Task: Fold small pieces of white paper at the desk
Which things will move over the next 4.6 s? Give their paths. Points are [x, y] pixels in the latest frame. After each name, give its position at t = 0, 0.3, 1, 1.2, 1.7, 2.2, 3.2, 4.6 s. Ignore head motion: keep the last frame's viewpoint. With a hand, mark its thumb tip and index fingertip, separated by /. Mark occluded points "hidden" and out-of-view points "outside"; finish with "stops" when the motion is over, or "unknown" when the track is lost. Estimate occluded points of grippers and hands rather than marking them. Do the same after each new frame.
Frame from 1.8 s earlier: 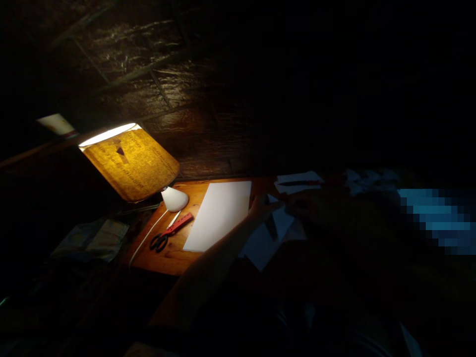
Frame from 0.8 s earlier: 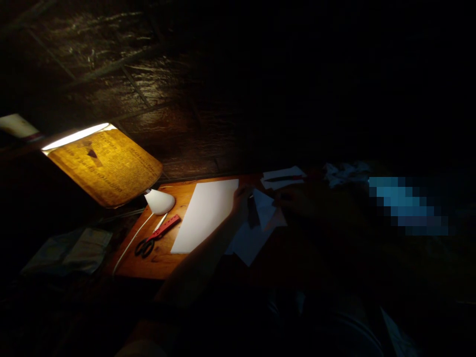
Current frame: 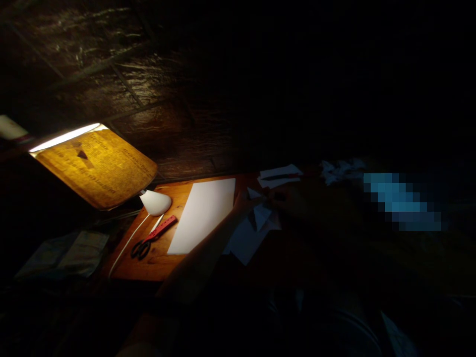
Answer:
folded white origami paper: [260, 209] [263, 211] [264, 204] [263, 201] [264, 195] [264, 198] [265, 201] [267, 209]
left hand: [267, 198]/[261, 198] [268, 199]/[264, 199] [256, 187]/[249, 194] [250, 185]/[245, 192] [253, 185]/[254, 183] [257, 189]/[261, 183] [262, 192]/[264, 189] [267, 194]/[268, 194]
right hand: [267, 200]/[269, 204] [269, 200]/[269, 202] [273, 191]/[277, 196] [274, 192]/[277, 196] [276, 191]/[278, 195] [271, 195]/[275, 199] [272, 193]/[271, 190] [276, 194]/[271, 195]

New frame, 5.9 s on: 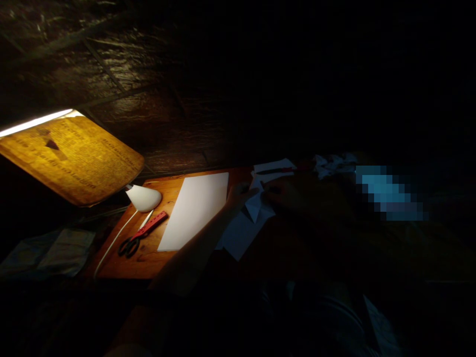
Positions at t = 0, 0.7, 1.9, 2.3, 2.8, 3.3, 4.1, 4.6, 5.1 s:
folded white origami paper: [254, 200] [254, 200] [260, 193] [262, 191] [263, 190] [260, 197] [258, 207] stops
left hand: [260, 189]/[254, 193] [262, 190]/[253, 193] [259, 186]/[253, 194] [258, 187]/[253, 194] [256, 187]/[252, 194] [256, 187]/[250, 194] [252, 183]/[250, 192] [250, 179]/[248, 188] [252, 178]/[248, 187]
right hand: [263, 194]/[264, 196] [262, 194]/[265, 197] [266, 185]/[273, 191] [268, 184]/[275, 190] [269, 182]/[276, 189] [265, 190]/[271, 194] [260, 201]/[265, 202] stops

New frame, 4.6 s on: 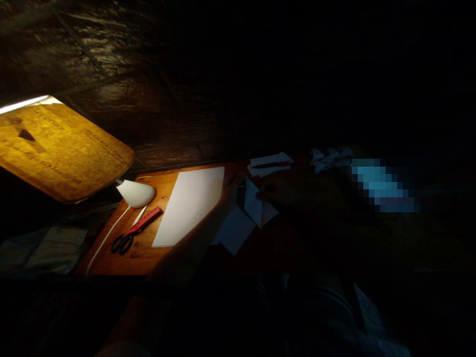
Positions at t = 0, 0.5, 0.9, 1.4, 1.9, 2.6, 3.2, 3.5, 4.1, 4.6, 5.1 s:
left hand: [246, 173]/[244, 182] [248, 172]/[244, 181] [255, 176]/[245, 189] [255, 177]/[248, 188] [256, 180]/[248, 191] [260, 188]/[251, 195] [260, 190]/[252, 196] [258, 189]/[252, 194] [257, 187]/[250, 193] [258, 187]/[250, 192] [258, 189]/[254, 191]
right hand: [257, 196]/[262, 197] [255, 194]/[263, 197] [256, 193]/[263, 196] [256, 190]/[265, 194] [254, 192]/[264, 194] [256, 185]/[264, 190] [257, 187]/[260, 188] [263, 181]/[266, 183] [269, 172]/[278, 179] [260, 180]/[267, 185] [257, 188]/[260, 189]

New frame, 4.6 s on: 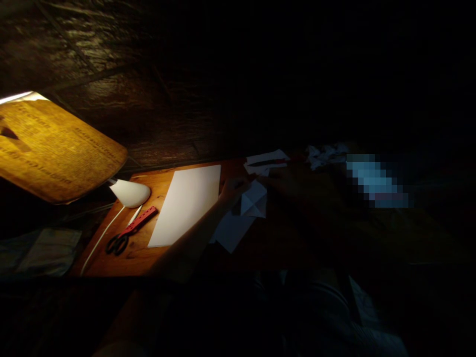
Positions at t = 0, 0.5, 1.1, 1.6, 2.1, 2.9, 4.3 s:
right hand: [256, 178]/[263, 183] [253, 185]/[256, 186] [263, 175]/[268, 179] [266, 173]/[269, 175] [253, 184]/[257, 180] [264, 171]/[269, 176] [253, 188]/[255, 189]

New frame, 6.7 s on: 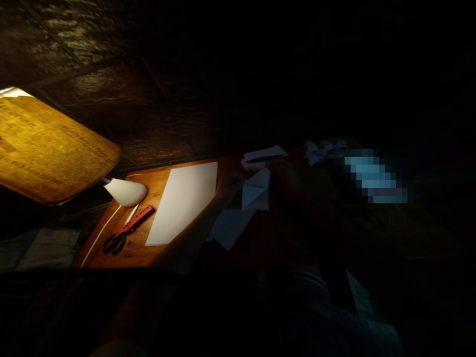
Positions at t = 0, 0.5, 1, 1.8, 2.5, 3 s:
folded white origami paper: [256, 188] [252, 179] [252, 184] [246, 186] [243, 187] [245, 191]
left hand: [246, 183]/[242, 186] [241, 178]/[238, 181] [256, 190]/[250, 171] [243, 176]/[242, 175] [242, 179]/[240, 171] [249, 178]/[244, 181]
right hand: [262, 161]/[265, 169] [260, 170]/[261, 174] [254, 188]/[257, 186] [250, 179]/[250, 174] [249, 178]/[244, 176] [249, 180]/[253, 184]

